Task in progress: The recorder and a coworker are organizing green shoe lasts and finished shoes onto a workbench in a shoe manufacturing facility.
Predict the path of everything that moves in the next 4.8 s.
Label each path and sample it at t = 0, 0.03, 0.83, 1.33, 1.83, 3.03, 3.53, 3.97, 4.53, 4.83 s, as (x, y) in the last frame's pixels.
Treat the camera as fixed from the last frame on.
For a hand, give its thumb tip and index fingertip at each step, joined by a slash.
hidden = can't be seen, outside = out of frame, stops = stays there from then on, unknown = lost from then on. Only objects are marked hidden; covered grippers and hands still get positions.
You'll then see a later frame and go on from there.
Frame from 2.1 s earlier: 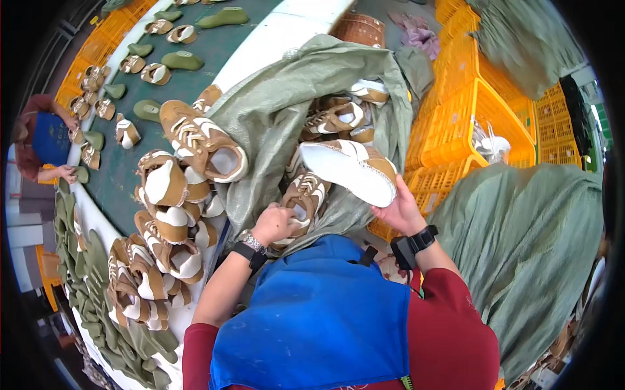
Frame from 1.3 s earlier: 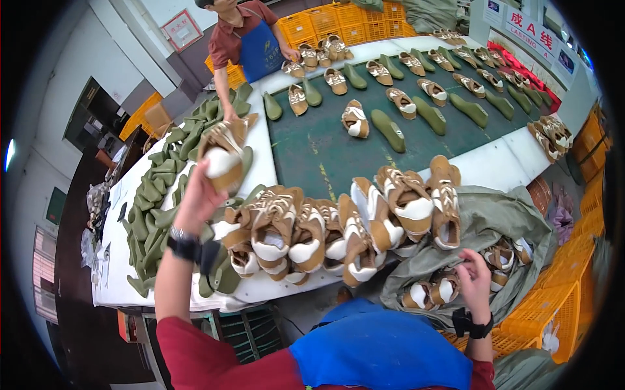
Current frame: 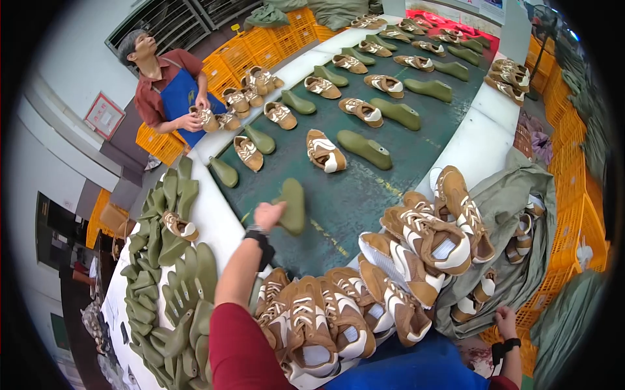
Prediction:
green shoe last: (292, 205) (302, 205) (335, 181) stops
brown and white sneaker: (271, 292) (271, 292) (271, 292) (271, 286) (266, 283) (310, 182) stops
green shoe last: hidden hidden (252, 297) (252, 297) (252, 297) (252, 297) (256, 293) (277, 224) (294, 227) (294, 227)
brown and white sneaker: hidden hidden (276, 327) (276, 327) (276, 327) (276, 327) (276, 327) (276, 327) (274, 294) (254, 302)
left hand: (283, 207)/(276, 217) (296, 205)/(288, 215) (244, 320)/(243, 311) (265, 313)/(265, 294) (256, 306)/(250, 293) (243, 313)/(236, 302) (255, 326)/(242, 325) (287, 235)/(285, 244) (263, 302)/(262, 301) (263, 317)/(257, 303)
right hand: (498, 315)/(498, 313) (498, 317)/(498, 314) (500, 307)/(500, 305) (499, 307)/(499, 306) (496, 311)/(496, 310) (496, 314)/(496, 311) (498, 317)/(498, 315) (496, 322)/(496, 319) (496, 306)/(497, 310) (492, 302)/(495, 301)

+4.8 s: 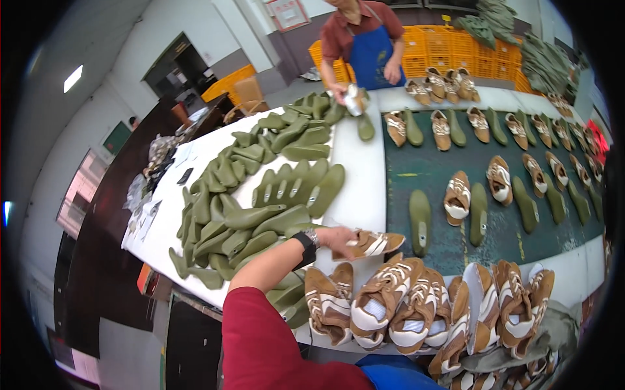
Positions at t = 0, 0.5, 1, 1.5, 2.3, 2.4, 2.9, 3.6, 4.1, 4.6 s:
brown and white sneaker: (369, 245) (389, 183) (393, 182) (481, 244) stops
brown and white sneaker: hidden hidden hidden hidden (496, 349) (497, 347) (516, 375) (492, 379) (496, 378) (491, 381)
left hand: (353, 261)/(354, 246) (390, 202)/(390, 192) (395, 192)/(404, 185) (431, 331)/(441, 291) (472, 377)/(487, 359) (483, 369)/(495, 347) (487, 357)/(493, 336) outside/(484, 370) (494, 362)/(487, 379) (482, 389)/(489, 371)
right hand: outside outside outside outside (485, 357)/(489, 356) (489, 357)/(490, 357) (511, 384)/(512, 381) outside outside/(493, 384) (503, 379)/(502, 374)

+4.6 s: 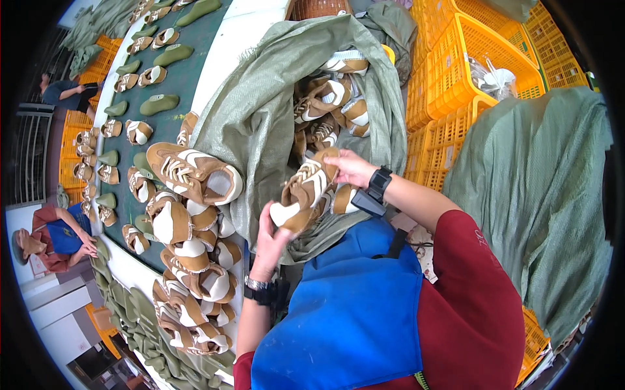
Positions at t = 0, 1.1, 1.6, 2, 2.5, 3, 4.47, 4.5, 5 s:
brown and white sneaker: (305, 191) (274, 218) (260, 226) (268, 224) (268, 223) (274, 214) (272, 225) (275, 224) (268, 219)
brown and white sneaker: (323, 134) (358, 137) (335, 179) (327, 173) stops
brown and white sneaker: (355, 116) (355, 116) (355, 116) (347, 109) (357, 116) (350, 114) (295, 192) stops
brown and white sneaker: hidden hidden hidden hidden hidden hidden (355, 120) (357, 120) (360, 141)
left hand: (290, 227)/(276, 206) (276, 235)/(263, 226) (265, 244)/(251, 236) (274, 243)/(260, 235) (274, 241)/(260, 233) (279, 240)/(264, 231) (296, 256)/(282, 231) (297, 257)/(282, 232) (277, 252)/(266, 244)
right hand: (325, 159)/(320, 157) (402, 141)/(389, 140) (339, 173)/(338, 176) (343, 121)/(342, 107) (359, 140)/(362, 137) (356, 115)/(358, 125) (359, 125)/(371, 119) (359, 125)/(373, 120) (376, 159)/(380, 150)

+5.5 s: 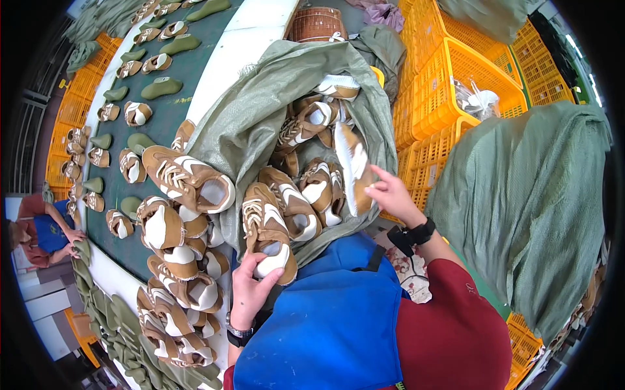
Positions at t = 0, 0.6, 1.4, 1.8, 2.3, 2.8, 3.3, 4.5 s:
brown and white sneaker: (267, 232) (273, 235) (279, 251) (280, 275) (252, 288) (257, 279) (254, 272) (248, 275)
brown and white sneaker: (354, 170) (340, 191) stops
brown and white sneaker: hidden (334, 105) (348, 126) (137, 327) (275, 173) (263, 161) stops
brown and white sneaker: (307, 122) (307, 122) (307, 122) (307, 122) (307, 122) (307, 119) (335, 122) (255, 204)
left hand: (282, 271)/(268, 260) (288, 279)/(272, 267) (233, 236)/(241, 218) (253, 268)/(241, 227) (251, 283)/(241, 251) (256, 274)/(248, 248) (242, 273)/(238, 249) (250, 281)/(241, 268)
right hand: (367, 191)/(369, 166) (338, 145)/(339, 143) (393, 98)/(383, 99) (306, 154)/(296, 138) (307, 181)/(289, 172) (299, 142)/(293, 138) (365, 103)/(352, 113) (245, 192)/(245, 191)

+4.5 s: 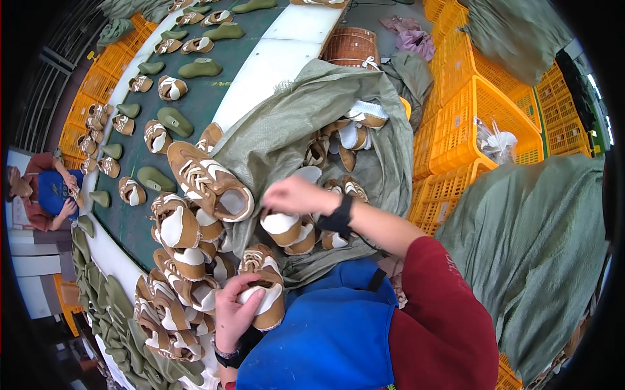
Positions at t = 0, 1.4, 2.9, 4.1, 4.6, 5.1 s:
brown and white sneaker: (262, 286) (275, 274) (276, 260) (104, 266) (106, 232) (106, 232)
brown and white sneaker: hidden (337, 200) (295, 214) (295, 214) (295, 214) (302, 198)
left hand: (263, 292)/(257, 278) (294, 275)/(271, 209) (293, 248)/(285, 223) (102, 287)/(91, 284) outside/(153, 361) (324, 209)/(315, 185)
right hand: (269, 204)/(269, 202) (382, 148)/(375, 150) (326, 210)/(317, 192) (383, 196)/(384, 185) (359, 174)/(356, 166) (317, 219)/(314, 207)

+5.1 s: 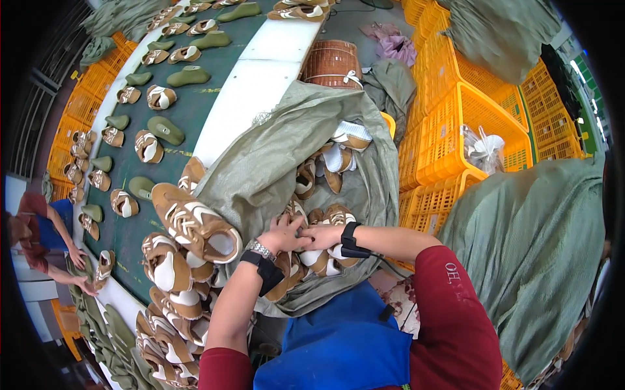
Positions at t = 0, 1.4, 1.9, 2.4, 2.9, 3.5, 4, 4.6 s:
brown and white sneaker: (288, 229) (271, 253) (271, 253) (271, 253) hidden hidden hidden hidden
brown and white sneaker: (314, 244) (353, 231) (334, 278) (316, 286) (300, 272) (282, 280) (288, 271) (266, 279)
brown and white sneaker: (352, 136) (352, 136) (356, 137) (362, 168) (343, 230) (329, 220) stops
brown and white sneaker: hidden hidden hidden hidden (344, 161) (339, 160) (365, 204) (359, 212)
brown and white sneaker: hidden hidden hidden hidden hidden hidden (333, 164) (320, 169)
left hand: (310, 240)/(300, 215) (295, 237)/(289, 223) (335, 321)/(328, 294) (298, 315)/(302, 303) (297, 328)/(287, 314) (278, 346)/(269, 327) (271, 343)/(263, 324) (263, 350)/(250, 329)
right hand: (305, 248)/(301, 236) (412, 216)/(394, 223) (350, 169)/(350, 152) (375, 168)/(367, 173) (361, 235)/(360, 221) (338, 168)/(357, 159) (371, 224)/(373, 207) (307, 162)/(306, 148)

